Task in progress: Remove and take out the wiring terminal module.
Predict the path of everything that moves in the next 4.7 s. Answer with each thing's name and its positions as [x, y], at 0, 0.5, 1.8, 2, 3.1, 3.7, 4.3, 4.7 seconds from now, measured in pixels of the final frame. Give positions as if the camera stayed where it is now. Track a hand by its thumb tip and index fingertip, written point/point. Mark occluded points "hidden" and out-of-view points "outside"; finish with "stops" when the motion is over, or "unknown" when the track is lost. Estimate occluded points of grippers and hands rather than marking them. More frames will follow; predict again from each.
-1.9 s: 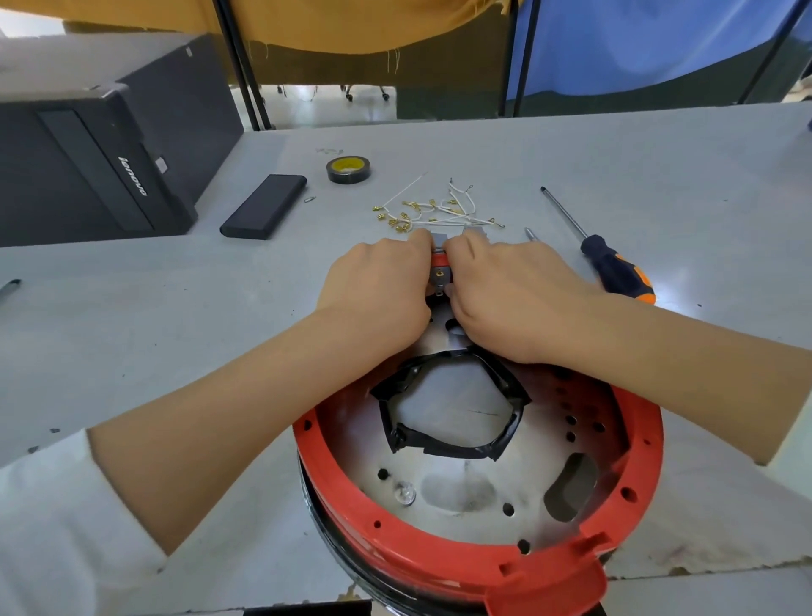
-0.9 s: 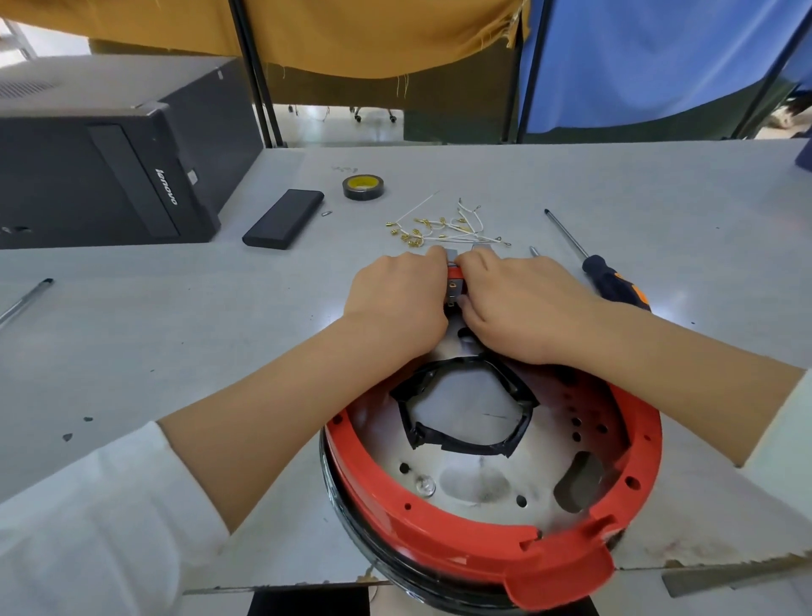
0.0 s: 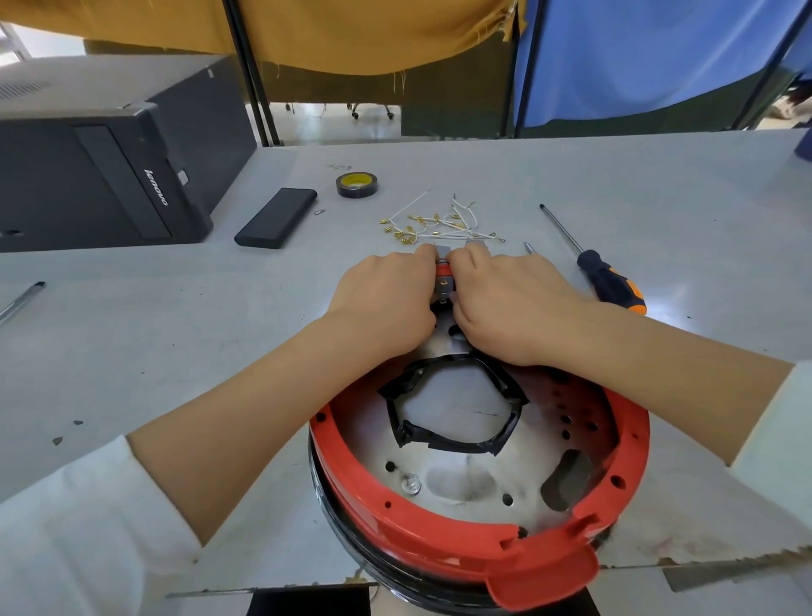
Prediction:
gray wiring terminal module: [443, 286] [443, 285] [443, 281] [444, 281] hidden [512, 254] stops
gray wiring terminal module: hidden hidden hidden hidden [469, 288] [469, 288] [465, 292] [454, 304]
left hand: [412, 293]/[418, 273] [404, 291]/[418, 267] [417, 283]/[419, 259] [415, 284]/[420, 259] [408, 279]/[422, 224] [418, 282]/[420, 280] [401, 284]/[412, 274] [419, 293]/[396, 280]
right hand: [453, 287]/[459, 267] [449, 290]/[460, 271] [446, 277]/[456, 260] [448, 280]/[458, 261] [427, 260]/[434, 273] [511, 261]/[491, 233] [462, 276]/[453, 277] [457, 300]/[468, 303]

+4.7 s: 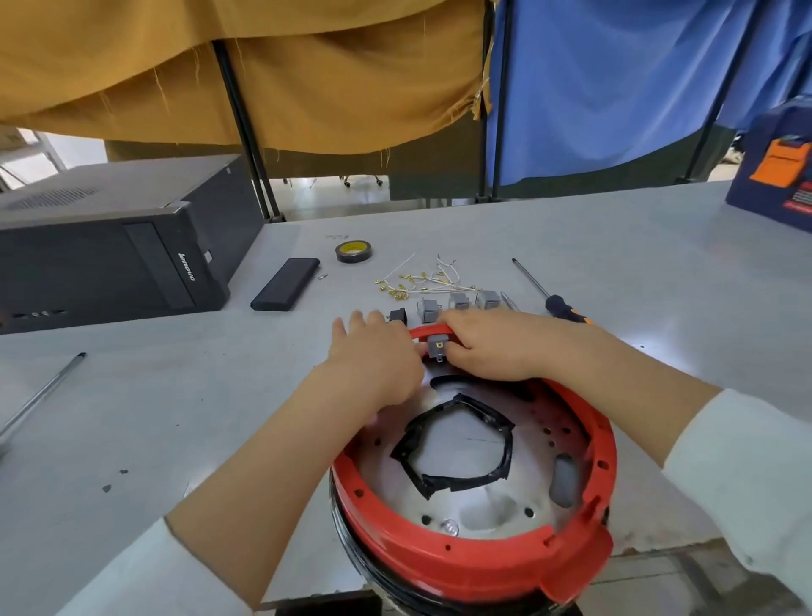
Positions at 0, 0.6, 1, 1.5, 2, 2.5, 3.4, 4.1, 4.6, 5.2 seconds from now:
gray wiring terminal module: [438, 347] [432, 337] stops
left hand: [411, 340]/[391, 331] [411, 332]/[409, 329] [420, 330]/[408, 331] [400, 327]/[406, 323] [398, 335]/[404, 322] [420, 336]/[414, 322] [412, 334]/[413, 330] [423, 340]/[418, 330] [415, 333]/[413, 330] [421, 335]/[418, 328]
right hand: [442, 344]/[452, 346] [441, 331]/[448, 327] [440, 335]/[444, 329] [441, 338]/[440, 324] [447, 341]/[443, 323] [441, 338]/[436, 319] [454, 337]/[444, 321] [444, 335]/[447, 327] stops

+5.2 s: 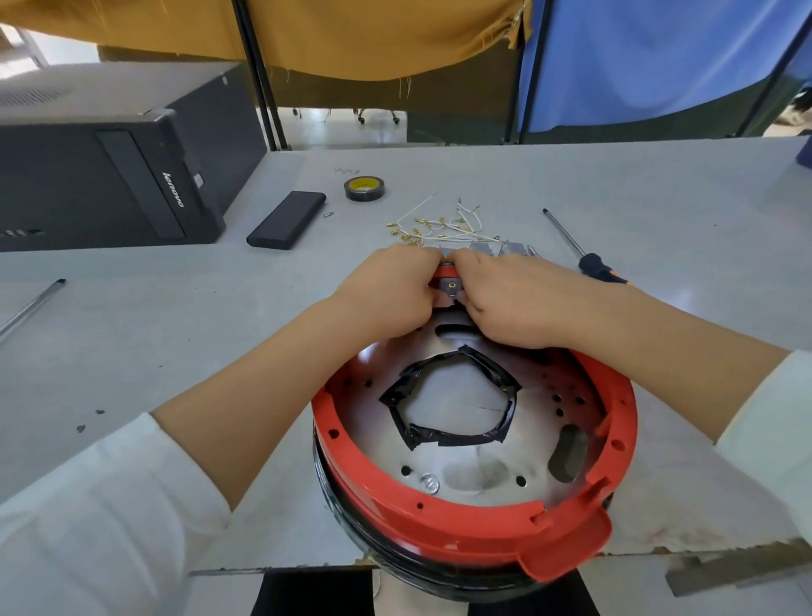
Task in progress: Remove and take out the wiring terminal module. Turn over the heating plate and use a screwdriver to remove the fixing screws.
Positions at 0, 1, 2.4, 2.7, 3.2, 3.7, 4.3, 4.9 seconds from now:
round metal heating plate with red rim: [473, 425] [469, 423] [472, 416] [472, 416] [472, 416] [471, 416] [450, 385] [530, 285]
gray wiring terminal module: [513, 249] [513, 249] [513, 249] [513, 249] [490, 255] [478, 260] hidden hidden
gray wiring terminal module: [449, 287] [447, 284] [528, 266] [545, 245] [514, 256] [513, 254] hidden hidden
gray wiring terminal module: [481, 248] [481, 248] [481, 248] [481, 248] [465, 248] [454, 250] hidden hidden
gray wiring terminal module: [446, 253] [446, 253] [446, 253] [446, 253] [439, 251] [428, 251] hidden hidden
left hand: [438, 287]/[434, 279] [412, 270]/[430, 263] [444, 276]/[442, 267] [446, 278]/[439, 270] [447, 280]/[438, 272] [433, 275]/[441, 264] [396, 236]/[403, 212] [358, 126]/[378, 134]
right hand: [464, 289]/[464, 281] [473, 284]/[471, 273] [519, 269]/[505, 254] [547, 247]/[529, 232] [498, 268]/[489, 241] [501, 272]/[484, 229] [502, 212]/[486, 271] [481, 243]/[489, 213]

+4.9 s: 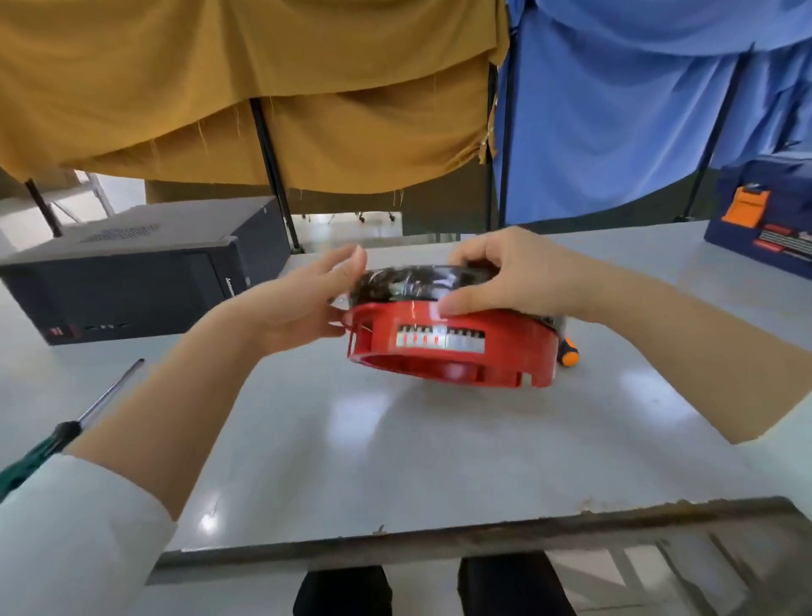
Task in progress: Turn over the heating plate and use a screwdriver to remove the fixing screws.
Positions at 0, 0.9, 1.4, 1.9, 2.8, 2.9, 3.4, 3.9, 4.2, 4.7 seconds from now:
round metal heating plate with red rim: [454, 324] [457, 386] [462, 389] [464, 387] [467, 382] [467, 382] [468, 388] stops
navy and orange screwdriver: [567, 352] [567, 352] [559, 345] [539, 316] [466, 179] [468, 163] [465, 195] [469, 194] stops
left hand: [369, 254]/[378, 252] [389, 312]/[385, 300] [393, 331]/[405, 299] [392, 330]/[406, 297] [430, 266]/[439, 262] [441, 262]/[451, 270] [408, 321]/[415, 308] stops
right hand: [430, 306]/[435, 292] [496, 323]/[479, 317] [531, 308]/[522, 301] [542, 327]/[550, 332] [454, 150]/[474, 149] [445, 136]/[468, 132] [442, 171]/[462, 164] [447, 171]/[469, 166] [444, 176]/[466, 167] [448, 173]/[473, 164]

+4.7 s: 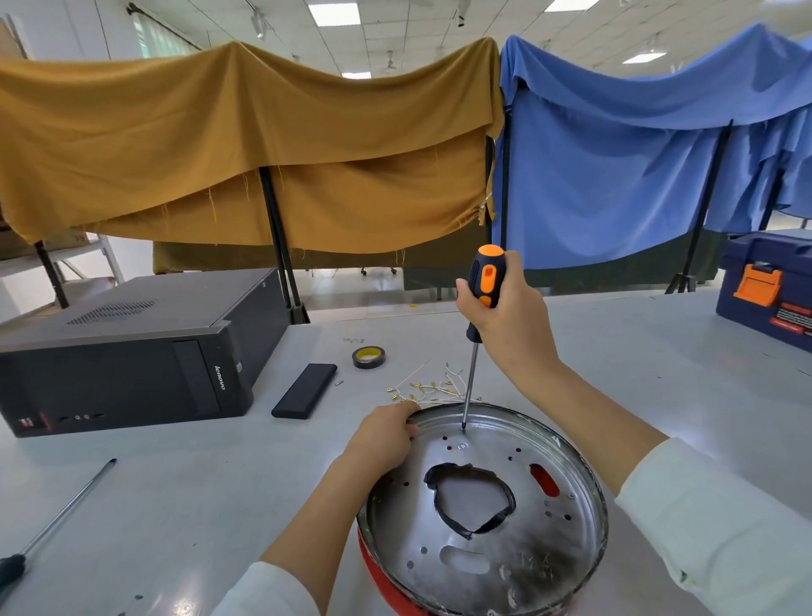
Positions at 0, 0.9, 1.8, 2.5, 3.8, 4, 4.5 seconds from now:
navy and orange screwdriver: [481, 306] [476, 310] [469, 293] [453, 306] [454, 306] [470, 298] [454, 303]
right hand: [455, 280]/[481, 271] [450, 287]/[477, 280] [452, 278]/[480, 273] [423, 298]/[442, 297] [424, 287]/[446, 283] [441, 268]/[458, 277] [424, 278]/[450, 275]

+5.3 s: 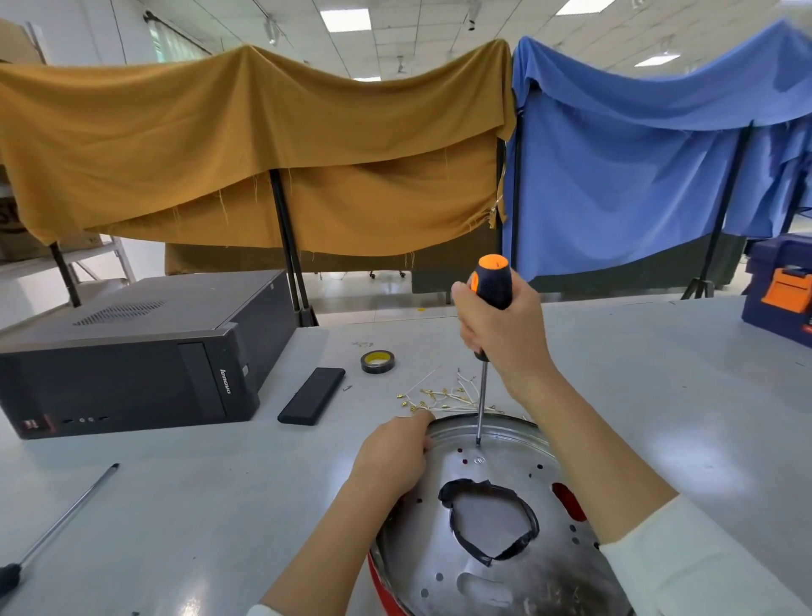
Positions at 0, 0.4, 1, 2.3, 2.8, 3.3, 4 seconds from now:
navy and orange screwdriver: [487, 315] [498, 301] [482, 299] [486, 304] [476, 306] [478, 301] [486, 303]
right hand: [450, 291]/[471, 300] [467, 269]/[491, 277] [451, 272]/[467, 280] [451, 267]/[471, 278] [454, 267]/[470, 270] [479, 258]/[466, 271] [457, 267]/[484, 269]

